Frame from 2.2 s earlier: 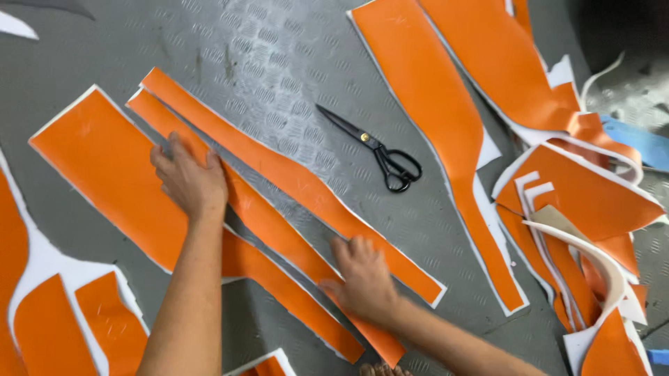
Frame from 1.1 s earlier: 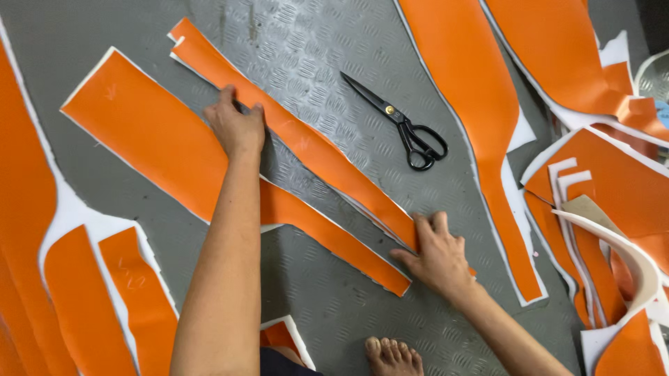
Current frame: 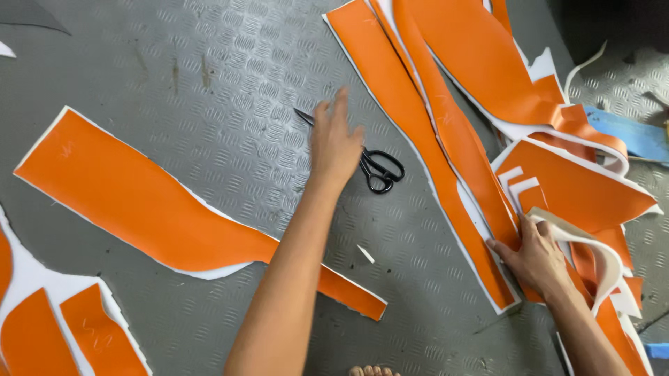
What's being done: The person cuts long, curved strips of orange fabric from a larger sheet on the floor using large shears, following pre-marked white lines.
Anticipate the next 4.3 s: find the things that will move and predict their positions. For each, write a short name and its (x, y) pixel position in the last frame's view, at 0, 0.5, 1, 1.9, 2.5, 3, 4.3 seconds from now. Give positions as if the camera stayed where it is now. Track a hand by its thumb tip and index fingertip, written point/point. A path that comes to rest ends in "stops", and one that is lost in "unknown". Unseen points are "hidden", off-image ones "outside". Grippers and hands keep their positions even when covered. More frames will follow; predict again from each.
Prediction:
black tailor's shears: (368, 160) (368, 160) (368, 160) (368, 160) (368, 160) (368, 160) (347, 173)
narrow orange fabric strip: (460, 141) (402, 149) (402, 149) (402, 149) (402, 149) hidden hidden
narrow orange fabric strip: (454, 144) (393, 150) (393, 150) (393, 150) (393, 150) hidden hidden
wide tapered orange fabric piece: (178, 225) (178, 225) (170, 227) (165, 210) (259, 195) (345, 150) hidden
pile of orange fabric pieces: (565, 183) (565, 183) (489, 209) (497, 192) stops
left hand: (360, 130)/(340, 88) (287, 211)/(275, 186) (288, 211)/(275, 185) (181, 204)/(110, 202) (223, 158)/(187, 155) (279, 54)/(261, 37) outside
right hand: (491, 238)/(523, 210) (573, 125)/(605, 113) (480, 190)/(501, 168) (299, 295)/(304, 268) (345, 283)/(347, 255) (458, 241)/(460, 205) (351, 188)/(356, 173)

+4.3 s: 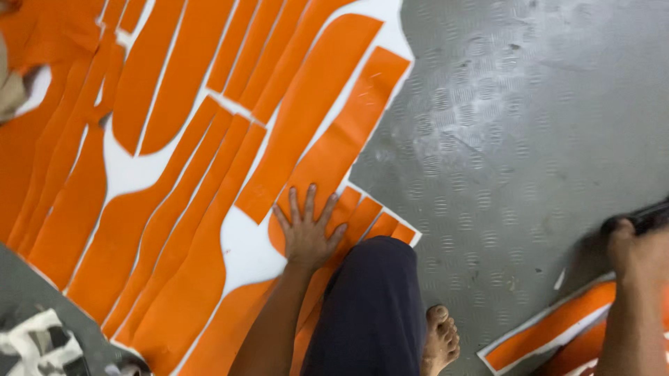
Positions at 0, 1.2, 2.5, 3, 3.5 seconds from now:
black tailor's shears: (642, 218) (428, 214) (460, 284) (553, 227) hidden
left hand: (344, 225)/(334, 194) (323, 229)/(312, 207) (359, 310)/(354, 282) (361, 311)/(358, 284) (366, 283)/(378, 270)
right hand: (620, 229)/(636, 226) (421, 266)/(411, 256) (503, 358)/(484, 327) (590, 282)/(567, 260) unknown

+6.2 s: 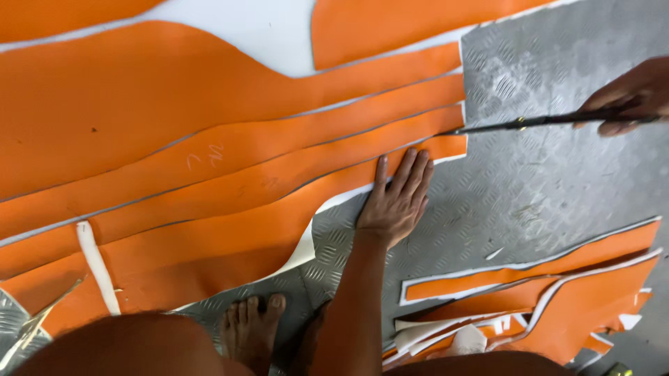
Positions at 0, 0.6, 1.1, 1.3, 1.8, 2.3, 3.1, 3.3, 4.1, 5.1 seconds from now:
black tailor's shears: (538, 121) (523, 117) (528, 98) (520, 98) (504, 111) (492, 113) (467, 130) (469, 137) (432, 135) (384, 158)
left hand: (429, 200)/(430, 161) (429, 193)/(433, 156) (418, 206)/(422, 178) (418, 207)/(421, 176) (417, 203)/(419, 173) (415, 207)/(420, 177) (307, 241)/(321, 211) (328, 256)/(329, 221) (291, 251)/(295, 223) (256, 252)/(254, 230)
right hand: (597, 136)/(585, 126) (577, 118)/(559, 110) (581, 115)/(557, 105) (578, 117)/(552, 108) (553, 129)/(528, 119) (546, 128)/(521, 119) (510, 147)/(490, 133) (520, 153)/(494, 138) (485, 150)/(464, 134) (424, 175)/(396, 157)

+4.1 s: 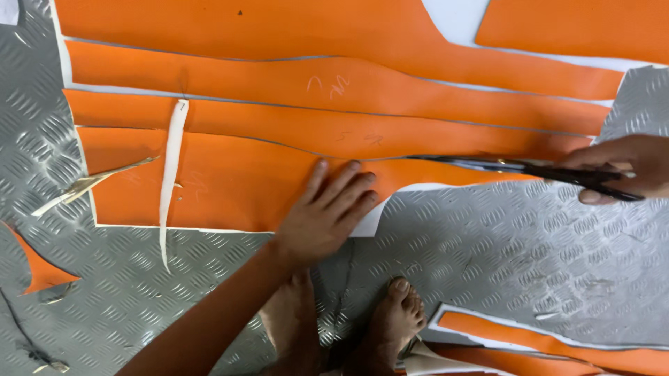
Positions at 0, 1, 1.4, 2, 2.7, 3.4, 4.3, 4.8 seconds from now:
black tailor's shears: (521, 168) (478, 167) (478, 166) (457, 176) (450, 176) (424, 176) (401, 180) (379, 171)
white foam scrap strip: (169, 180) (169, 180) (148, 211) (154, 281) stops
thin tan fabric scrap: (89, 183) (89, 183) (60, 244) (15, 282) stops
left hand: (354, 221)/(373, 192) (321, 207)/(333, 181) (135, 226)/(130, 208) (317, 212)/(314, 185) (320, 211)/(317, 185) (319, 206)/(315, 180) (315, 208)/(312, 183) (302, 209)/(306, 187)
right hand: (579, 202)/(557, 179) (521, 198)/(491, 171) (499, 201)/(481, 176) (493, 212)/(481, 184) (495, 208)/(481, 185) (461, 213)/(452, 190) (439, 225)/(435, 204) (419, 212)/(412, 196)

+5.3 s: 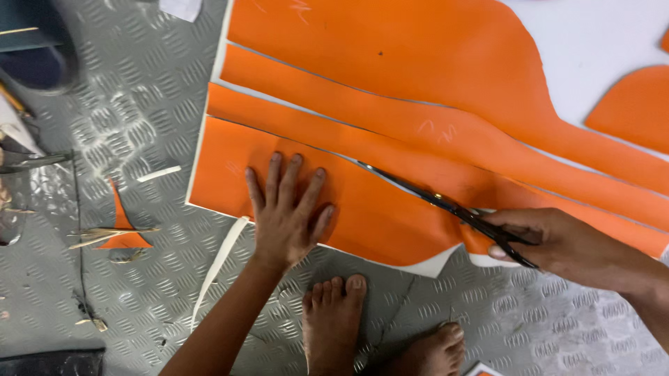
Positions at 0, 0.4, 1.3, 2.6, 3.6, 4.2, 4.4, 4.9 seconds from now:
black tailor's shears: (447, 205) (420, 192) (358, 164) (291, 142) outside outside outside outside
wide tapered orange fabric piece: (340, 207) (340, 207) (340, 207) (355, 217) (308, 219) (310, 224) stops
left hand: (332, 208)/(320, 172) (331, 208)/(319, 171) (329, 210)/(318, 173) (321, 212)/(308, 174) (417, 265)/(439, 231) (566, 205)/(564, 204) (620, 226)/(621, 227) (598, 274)/(631, 236)
right hand: (494, 247)/(472, 219) (451, 232)/(454, 224) (386, 204)/(390, 193) (320, 181)/(338, 181) outside outside outside outside

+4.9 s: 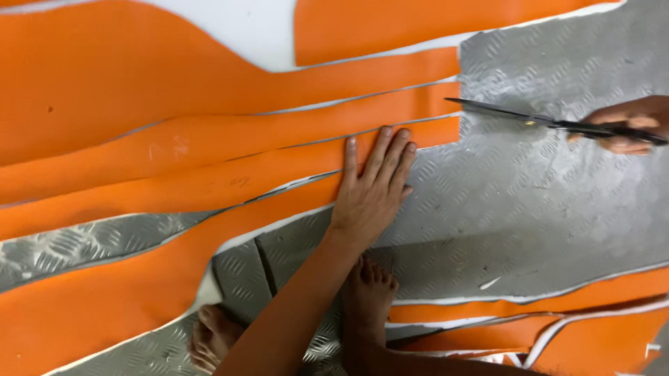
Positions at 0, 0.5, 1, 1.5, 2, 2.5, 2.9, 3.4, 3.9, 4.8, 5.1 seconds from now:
black tailor's shears: (549, 122) (548, 117) (537, 113) (502, 113) (484, 111) (457, 119) (434, 122) (428, 123) (388, 131) (319, 144) (328, 142)
left hand: (409, 191)/(409, 145) (411, 192)/(409, 147) (410, 192)/(408, 150) (412, 196)/(410, 154) (375, 203)/(375, 168) (375, 207)/(372, 171) (371, 208)/(370, 172) (370, 210)/(368, 174) (368, 208)/(366, 173) stops
right hand: (603, 134)/(565, 140) (612, 141)/(571, 130) (599, 134)/(576, 121) (566, 136)/(546, 117) (540, 128)/(517, 116) (503, 142)/(480, 129) (484, 147)/(469, 126) (479, 147)/(462, 127) (436, 155)/(429, 131) (365, 161)/(356, 139) (380, 157)/(369, 138)

